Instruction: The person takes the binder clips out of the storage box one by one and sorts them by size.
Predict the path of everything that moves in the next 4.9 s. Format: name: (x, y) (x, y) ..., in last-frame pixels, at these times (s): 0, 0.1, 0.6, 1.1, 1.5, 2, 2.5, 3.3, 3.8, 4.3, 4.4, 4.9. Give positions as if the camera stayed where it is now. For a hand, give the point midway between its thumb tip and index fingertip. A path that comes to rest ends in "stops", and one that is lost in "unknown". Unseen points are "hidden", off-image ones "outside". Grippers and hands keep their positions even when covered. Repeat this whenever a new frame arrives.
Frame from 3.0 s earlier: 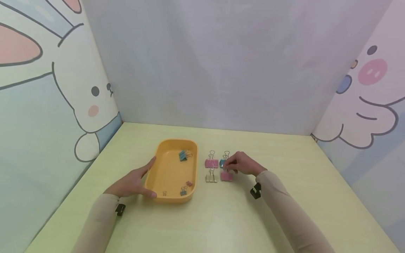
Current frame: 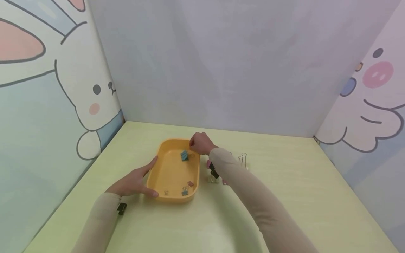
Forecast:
medium blue binder clip: (185, 156) (185, 156) (185, 156) (183, 158) (181, 159) (183, 159) (189, 156) (201, 155) (219, 156) (240, 167) (242, 168) (246, 178)
right hand: (190, 150) (192, 151) (190, 149) (189, 150) (188, 152) (184, 150) (189, 148) (200, 146) (219, 149) (240, 160) (243, 162) (247, 171)

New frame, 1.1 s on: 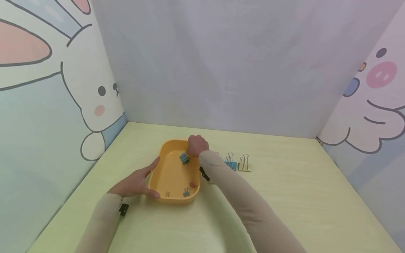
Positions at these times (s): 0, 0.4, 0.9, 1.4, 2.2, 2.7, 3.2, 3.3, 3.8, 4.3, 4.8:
medium blue binder clip: (184, 159) (183, 160) (184, 160) (191, 157) (202, 156) (220, 157) (242, 168) (244, 169) (247, 179) stops
right hand: (190, 151) (189, 153) (185, 151) (190, 149) (201, 147) (220, 150) (242, 161) (245, 163) (249, 172) (248, 174) (249, 170)

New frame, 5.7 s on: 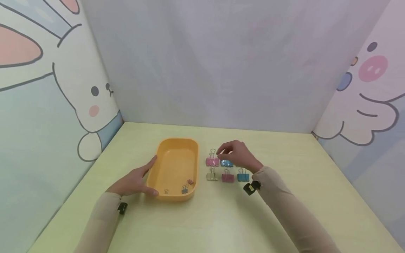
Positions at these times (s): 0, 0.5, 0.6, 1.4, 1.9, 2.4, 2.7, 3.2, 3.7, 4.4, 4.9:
small yellow binder clip: (166, 192) (166, 192) (166, 192) (170, 189) (173, 187) (179, 179) (191, 177) (207, 179) (211, 188) (212, 192) (213, 192)
right hand: (217, 158) (173, 182) (169, 186) (165, 195) (170, 187) (178, 179) (190, 176) (207, 179) (210, 187) (210, 189) (208, 180)

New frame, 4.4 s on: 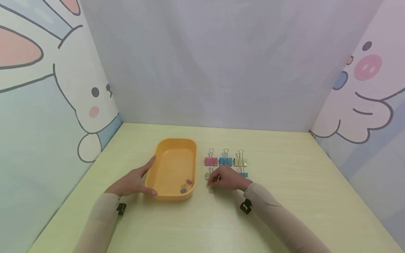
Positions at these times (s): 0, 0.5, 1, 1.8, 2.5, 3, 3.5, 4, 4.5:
small blue binder clip: (184, 190) (184, 190) (184, 190) (184, 190) (181, 188) (184, 177) (198, 170) (217, 177) (227, 187)
right hand: (209, 188) (207, 179) (186, 177) (180, 190) (178, 190) (179, 175) (196, 166) (216, 175) (226, 185)

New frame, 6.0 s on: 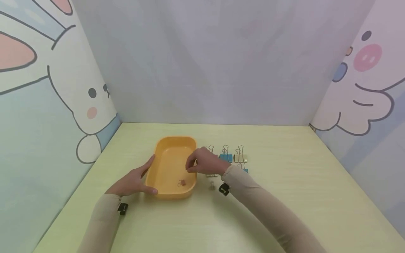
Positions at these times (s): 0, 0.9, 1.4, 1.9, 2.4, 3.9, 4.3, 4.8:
small pink binder clip: (183, 183) hidden hidden (182, 180) (185, 175) (202, 165) (221, 165) (234, 170)
right hand: (186, 173) (177, 186) (175, 187) (178, 182) (182, 175) (202, 163) (220, 163) (235, 170)

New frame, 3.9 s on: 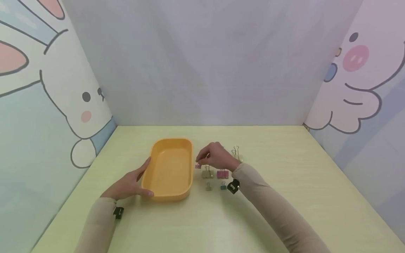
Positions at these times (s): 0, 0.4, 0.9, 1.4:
small pink binder clip: (198, 167) (217, 167) (230, 171) (237, 184)
right hand: (197, 164) (215, 165) (230, 171) (237, 181)

